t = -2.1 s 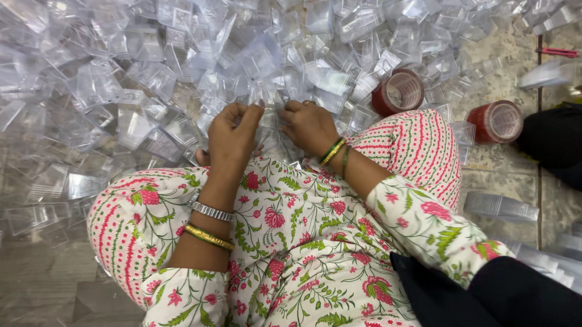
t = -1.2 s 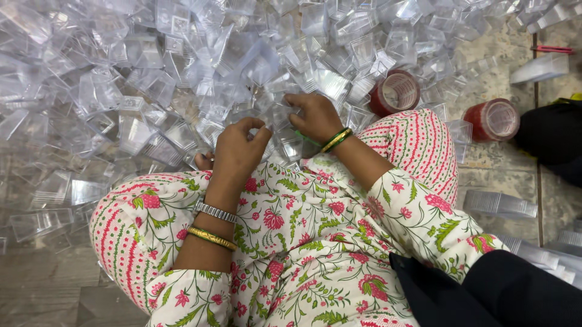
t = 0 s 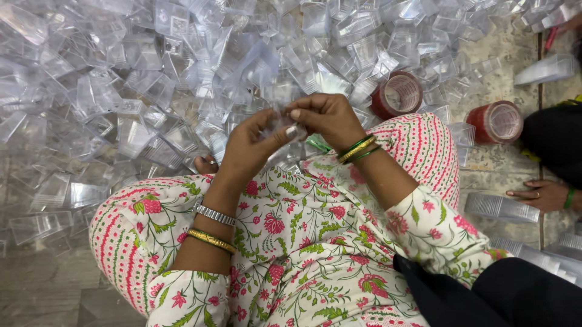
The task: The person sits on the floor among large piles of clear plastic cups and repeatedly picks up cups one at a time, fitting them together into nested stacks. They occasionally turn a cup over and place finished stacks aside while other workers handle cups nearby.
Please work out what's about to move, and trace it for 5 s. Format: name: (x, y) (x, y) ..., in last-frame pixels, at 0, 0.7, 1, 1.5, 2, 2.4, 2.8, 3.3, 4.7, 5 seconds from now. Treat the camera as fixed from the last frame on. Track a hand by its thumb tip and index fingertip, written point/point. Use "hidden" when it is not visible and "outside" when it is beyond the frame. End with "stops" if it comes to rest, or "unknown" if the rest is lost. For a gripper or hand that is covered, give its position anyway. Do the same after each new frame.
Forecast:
stack of clear plastic cups: (271, 141) (266, 140) (262, 142) (252, 138) (271, 150) (269, 137) (255, 134) (263, 129) (255, 138) (247, 132)
clear plastic cup: hidden hidden hidden (284, 132) (291, 126) (283, 116) hidden hidden hidden hidden
left hand: (289, 130)/(278, 111) (283, 142)/(266, 136) (282, 136)/(266, 126) (267, 127)/(246, 124) (284, 138)/(275, 146) (274, 120)/(273, 105) (254, 109)/(262, 117) (257, 104)/(260, 93) (270, 122)/(260, 129) (253, 104)/(226, 110)
right hand: (300, 113)/(294, 110) (306, 118)/(303, 110) (307, 111)/(302, 106) (294, 137)/(284, 120) (301, 135)/(281, 99) (310, 114)/(298, 74) (297, 86)/(290, 94) (285, 86)/(274, 93) (306, 100)/(305, 92) (309, 119)/(308, 116)

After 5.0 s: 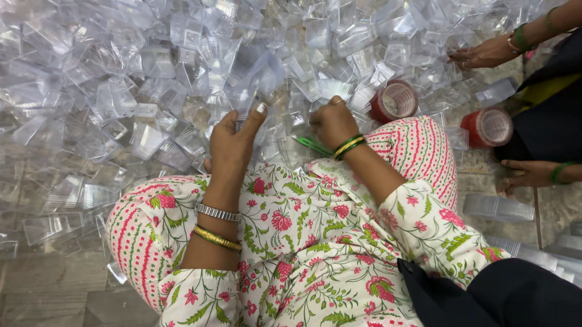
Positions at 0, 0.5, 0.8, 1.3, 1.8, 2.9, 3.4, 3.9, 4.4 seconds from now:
stack of clear plastic cups: (256, 134) (273, 145) (254, 131) (229, 128) (259, 153) (265, 153) (229, 126) (231, 127) (234, 136)
clear plastic cup: hidden hidden hidden (261, 100) (300, 123) (281, 130) hidden hidden hidden
left hand: (263, 107)/(235, 114) (290, 133)/(283, 138) (250, 109)/(239, 100) (218, 102)/(216, 100) (267, 124)/(273, 129) (280, 129)/(276, 112) (207, 92)/(218, 95) (211, 96)/(219, 89) (215, 102)/(228, 107)
right hand: (313, 124)/(311, 120) (293, 116)/(284, 127) (282, 98)/(279, 97) (272, 93)/(269, 84) (323, 110)/(315, 101) (296, 138)/(289, 142) (271, 112)/(268, 105) (390, 88)/(399, 86) (295, 127)/(295, 121)

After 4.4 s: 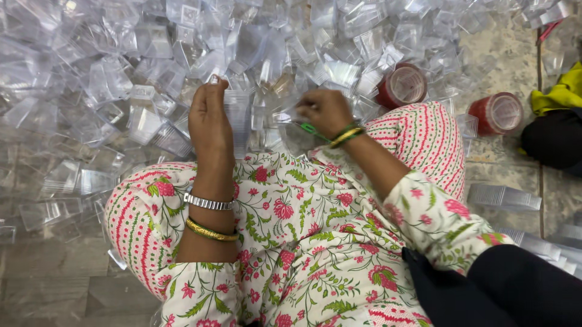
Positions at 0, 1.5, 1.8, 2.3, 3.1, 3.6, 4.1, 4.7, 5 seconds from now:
stack of clear plastic cups: (236, 120) (255, 136) (274, 137) (282, 135) (214, 117) (229, 116) (242, 125) (269, 137) (259, 130)
clear plastic cup: (289, 116) (289, 103) (296, 113) (299, 114) hidden hidden hidden hidden hidden
clear plastic cup: hidden hidden hidden hidden (293, 139) (277, 136) (282, 122) (283, 107) hidden
left hand: (215, 84)/(229, 89) (259, 104)/(252, 101) (287, 125)/(279, 91) (291, 123)/(295, 95) (178, 85)/(185, 65) (205, 84)/(211, 76) (233, 94)/(234, 88) (270, 108)/(269, 88) (225, 86)/(243, 89)
right hand: (298, 112)/(298, 106) (308, 106)/(303, 99) (317, 113)/(309, 104) (320, 112)/(312, 105) (304, 142)/(300, 142) (268, 152)/(271, 143) (298, 124)/(295, 126) (307, 109)/(297, 107) (282, 138)/(282, 127)

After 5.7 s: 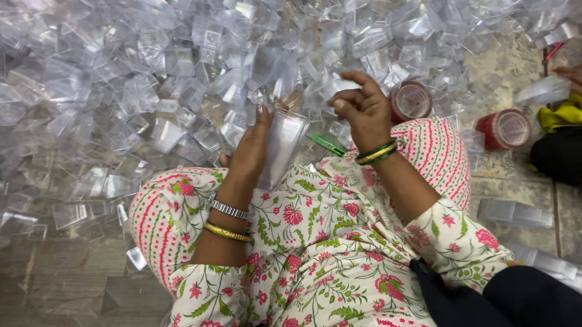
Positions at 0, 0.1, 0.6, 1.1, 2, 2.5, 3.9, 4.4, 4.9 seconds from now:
stack of clear plastic cups: (283, 147) (290, 150) (310, 131) (347, 133) (555, 233) hidden hidden hidden hidden
left hand: (260, 107)/(272, 112) (272, 109)/(288, 107) (236, 109)/(261, 96) (232, 107)/(262, 109) (230, 107)/(236, 102) (247, 105)/(248, 102) (317, 145)/(313, 113) (314, 145)/(300, 91) (317, 146)/(295, 88)
right hand: (338, 108)/(340, 86) (332, 115)/(325, 99) (310, 140)/(323, 95) (374, 113)/(333, 91) (492, 226)/(500, 228) (322, 79)/(313, 51) (332, 132)/(318, 129) (330, 138)/(322, 131) (339, 121)/(333, 116)

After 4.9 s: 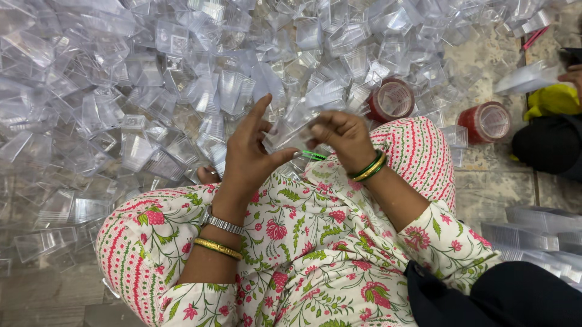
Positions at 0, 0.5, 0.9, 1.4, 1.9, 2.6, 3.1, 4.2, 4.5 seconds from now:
stack of clear plastic cups: (280, 138) (280, 140) (289, 141) (279, 138) (286, 143) (270, 153) (261, 142) (270, 153) (266, 145)
left hand: (296, 156)/(268, 97) (296, 155)/(265, 99) (304, 156)/(277, 101) (288, 141)/(279, 115) (298, 145)/(278, 103) (268, 129)/(275, 127) (252, 114)/(254, 110) (255, 132)/(274, 126) (264, 125)/(269, 120)
right hand: (318, 129)/(312, 123) (333, 113)/(327, 109) (311, 138)/(304, 137) (300, 163)/(292, 145) (296, 140)/(288, 134) (390, 93)/(396, 85) (380, 95)/(389, 92) (377, 104)/(390, 93) (382, 97)/(396, 91)

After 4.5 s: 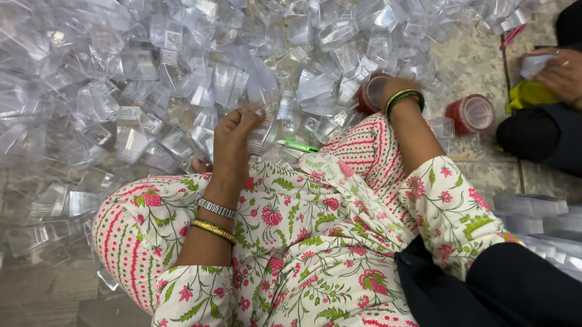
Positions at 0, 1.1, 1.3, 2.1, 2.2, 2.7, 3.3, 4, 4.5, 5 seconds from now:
stack of clear plastic cups: (259, 134) (228, 122) (223, 122) (226, 121) (226, 124) (231, 125) (258, 142) (234, 125) (242, 127) (267, 145)
clear plastic cup: hidden hidden hidden hidden hidden (281, 131) (294, 119) hidden hidden hidden
clear plastic cup: hidden hidden hidden hidden hidden hidden hidden (268, 132) (291, 114) (275, 137)
left hand: (257, 114)/(262, 110) (213, 101)/(222, 99) (202, 97)/(214, 96) (210, 96)/(216, 95) (210, 98)/(215, 98) (215, 98)/(220, 100) (267, 130)/(259, 130) (236, 107)/(226, 113) (239, 104)/(238, 115) (265, 115)/(265, 109)
right hand: (372, 92)/(385, 85) (286, 108)/(289, 109) (281, 130)/(299, 133) (277, 117)/(276, 114) (265, 132)/(265, 129) (285, 130)/(286, 127) (291, 113)/(289, 112) (276, 136)/(272, 133) (292, 108)/(292, 105) (277, 134)/(274, 136)

